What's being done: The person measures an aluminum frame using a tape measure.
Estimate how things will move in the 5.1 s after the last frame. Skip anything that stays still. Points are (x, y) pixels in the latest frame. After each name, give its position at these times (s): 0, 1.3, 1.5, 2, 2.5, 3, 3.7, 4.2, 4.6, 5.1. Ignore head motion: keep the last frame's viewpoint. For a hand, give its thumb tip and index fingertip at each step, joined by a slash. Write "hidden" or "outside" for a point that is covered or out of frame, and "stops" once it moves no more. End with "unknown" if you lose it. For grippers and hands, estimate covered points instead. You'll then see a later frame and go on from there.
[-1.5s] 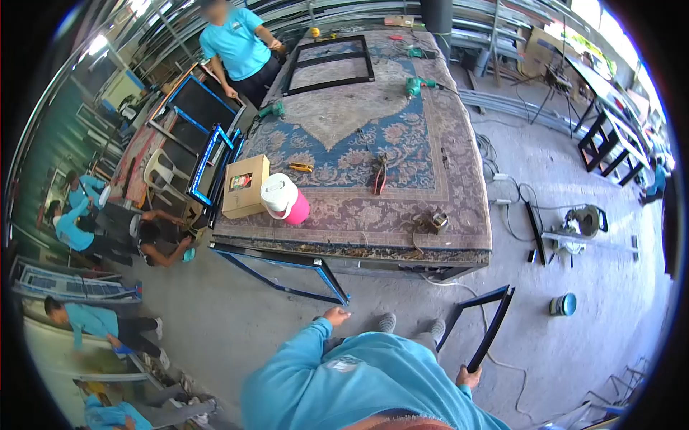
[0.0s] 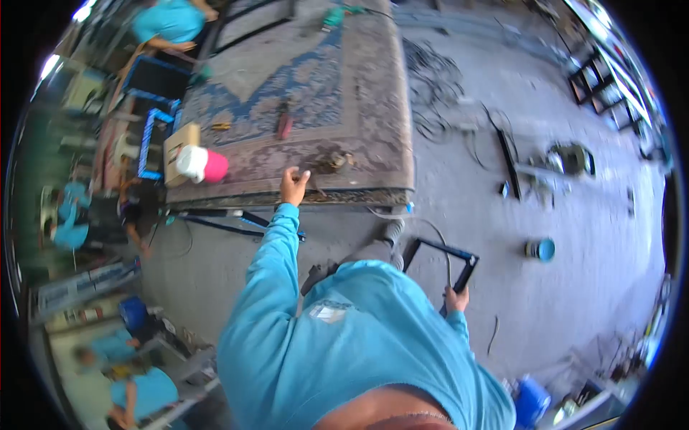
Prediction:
black aluminum frame with blue film: (439, 274) (543, 134) (530, 122) (488, 107) (482, 94) stops
left hand: (308, 173)/(298, 172) (368, 157)/(333, 156) (368, 148)/(331, 154) stops
right hand: (448, 288)/(456, 285) (549, 143)/(549, 130) (543, 134)/(539, 121) (511, 114)/(508, 103) (490, 100)/(493, 97) stops

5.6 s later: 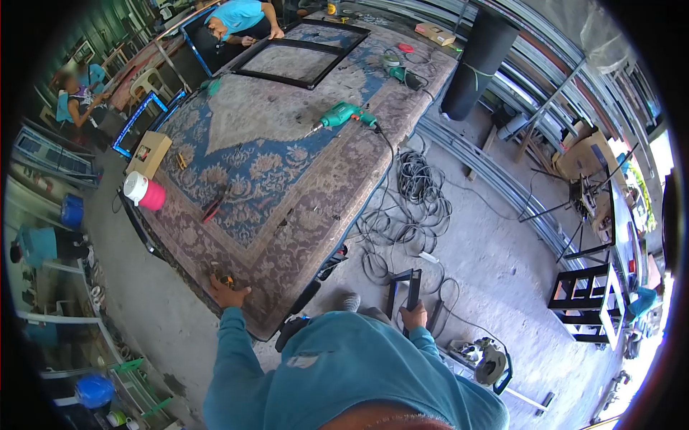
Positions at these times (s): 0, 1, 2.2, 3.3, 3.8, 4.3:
black aluminum frame with blue film: (405, 298) (409, 313) (420, 429) outside (317, 392) (221, 272)
tape measure with yellow blade: (226, 282) (224, 279) (337, 374) (300, 391) (227, 420) (174, 350)
left hand: (247, 288)/(211, 274) (237, 279)/(209, 270) (348, 374)/(349, 368) (300, 407)/(309, 390) outside/(221, 405) (162, 348)/(168, 331)
right hand: (401, 308)/(415, 303) (406, 351)/(423, 343) outside outside (539, 291)/(590, 243) (325, 153)/(336, 132)

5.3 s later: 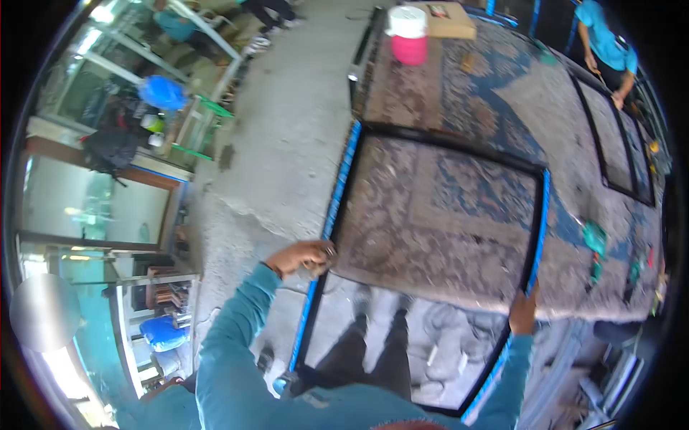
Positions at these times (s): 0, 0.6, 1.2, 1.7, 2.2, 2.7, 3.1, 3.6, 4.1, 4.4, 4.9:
black aluminum frame with blue film: (425, 263) (418, 269) (442, 250) (435, 255) (439, 250) (446, 282) stops
tape measure with yellow blade: (319, 259) (304, 272) (314, 294) (324, 300) (324, 294) (373, 338) (385, 344) (294, 314) (290, 303) (296, 298) (299, 294)
left hand: (321, 257)/(332, 249) (308, 269)/(312, 265) (321, 287)/(325, 289) (332, 297)/(334, 295) (332, 296)/(334, 293) (383, 355)/(383, 330) (391, 354)/(388, 328) (306, 318)/(296, 319) (293, 304)/(287, 301) (302, 300)/(296, 299) (304, 295)/(302, 291)
right hand: (523, 292)/(536, 276) (508, 324)/(526, 310) (509, 329)/(522, 322) (498, 339)/(518, 332) (495, 341)/(517, 333) (436, 348)/(441, 333) (416, 358)/(424, 350) (470, 331)/(467, 327) (485, 342)/(483, 336) (490, 343)/(487, 337) (496, 343)/(492, 340)

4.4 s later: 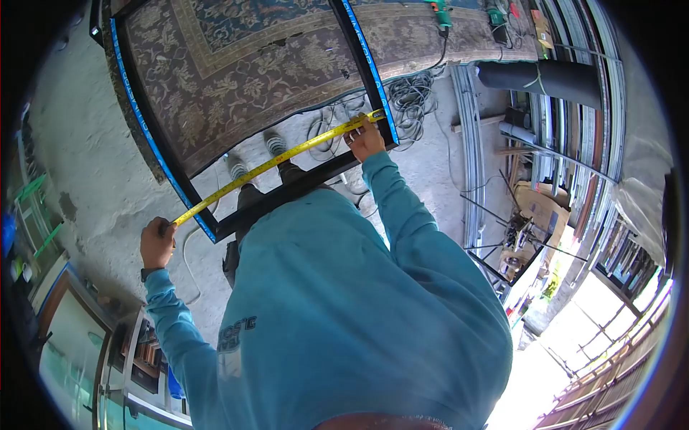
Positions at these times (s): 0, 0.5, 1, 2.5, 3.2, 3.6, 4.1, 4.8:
tape measure with yellow blade: (166, 228) (165, 223) (165, 217) (175, 227) (174, 224) (176, 225) (183, 220) (179, 226)
left hand: (174, 226)/(170, 230) (171, 219)/(167, 218) (170, 215)/(169, 213) (180, 224)/(180, 226) (180, 222)/(181, 225) (179, 224)/(179, 223) (185, 218)/(184, 215) (181, 229)/(181, 223)
right hand: (368, 119)/(361, 115) (375, 116)/(367, 115) (375, 116)/(367, 114) (391, 117)/(394, 111) (386, 124)/(391, 117) (362, 117)/(380, 104) (211, 224)/(212, 210) (204, 235)/(210, 226)

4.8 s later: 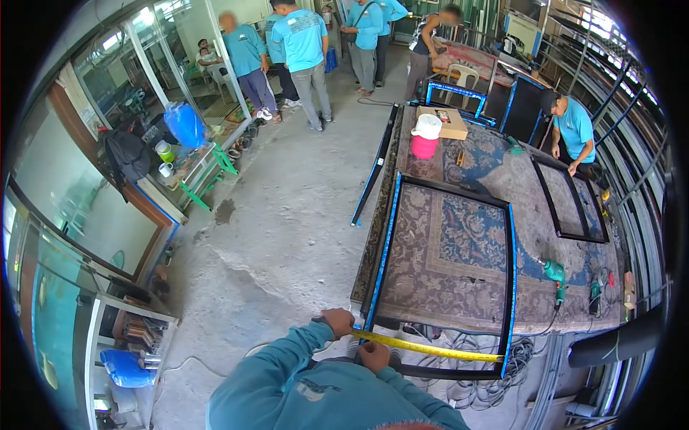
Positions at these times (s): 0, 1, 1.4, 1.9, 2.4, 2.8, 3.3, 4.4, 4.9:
tape measure with yellow blade: (347, 328) (345, 340) (342, 347) (344, 343) (351, 336) (347, 338) (357, 327) (350, 333) (351, 331)
left hand: (348, 331)/(349, 328) (348, 344)/(348, 341) (346, 348)/(345, 346) (349, 345)/(348, 342) (354, 339)/(350, 337) (354, 341)/(349, 341) (361, 329)/(360, 329) (353, 340)/(356, 337) (355, 338)/(357, 335)
right hand: (358, 348)/(363, 348) (374, 340)/(367, 332) (365, 340)/(359, 333) (386, 297)/(393, 288) (462, 362)/(472, 367) (470, 360)/(485, 366) (477, 356)/(493, 365) (506, 367)/(504, 364) (504, 368)/(507, 356)

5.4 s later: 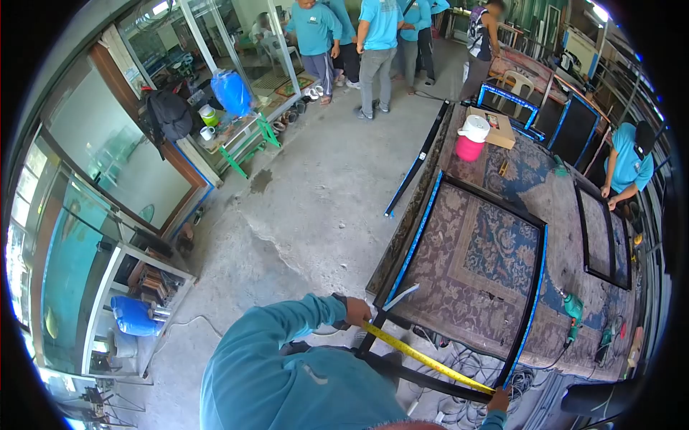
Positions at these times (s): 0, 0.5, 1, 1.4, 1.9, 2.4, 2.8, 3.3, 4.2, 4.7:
tape measure with yellow blade: (360, 319) (415, 353) (475, 385) (483, 389) (484, 389) (485, 388) (487, 388) (481, 388) (461, 377) (417, 369)
left hand: (361, 328)/(364, 325) (415, 361)/(414, 356) (477, 392)/(476, 387) (482, 395)/(480, 391) (481, 397)/(481, 393) (483, 392)/(482, 390) (486, 393)/(484, 390) (481, 396)/(480, 394) (476, 381)/(465, 383) (438, 371)/(429, 373)
right hand: (495, 399)/(498, 392) (495, 396)/(497, 390) (492, 390)/(493, 388) (490, 396)/(496, 389) (487, 398)/(492, 389) (486, 396)/(491, 388) (487, 396)/(492, 387) (486, 394)/(490, 386) (516, 371)/(509, 373) (512, 361)/(501, 358)

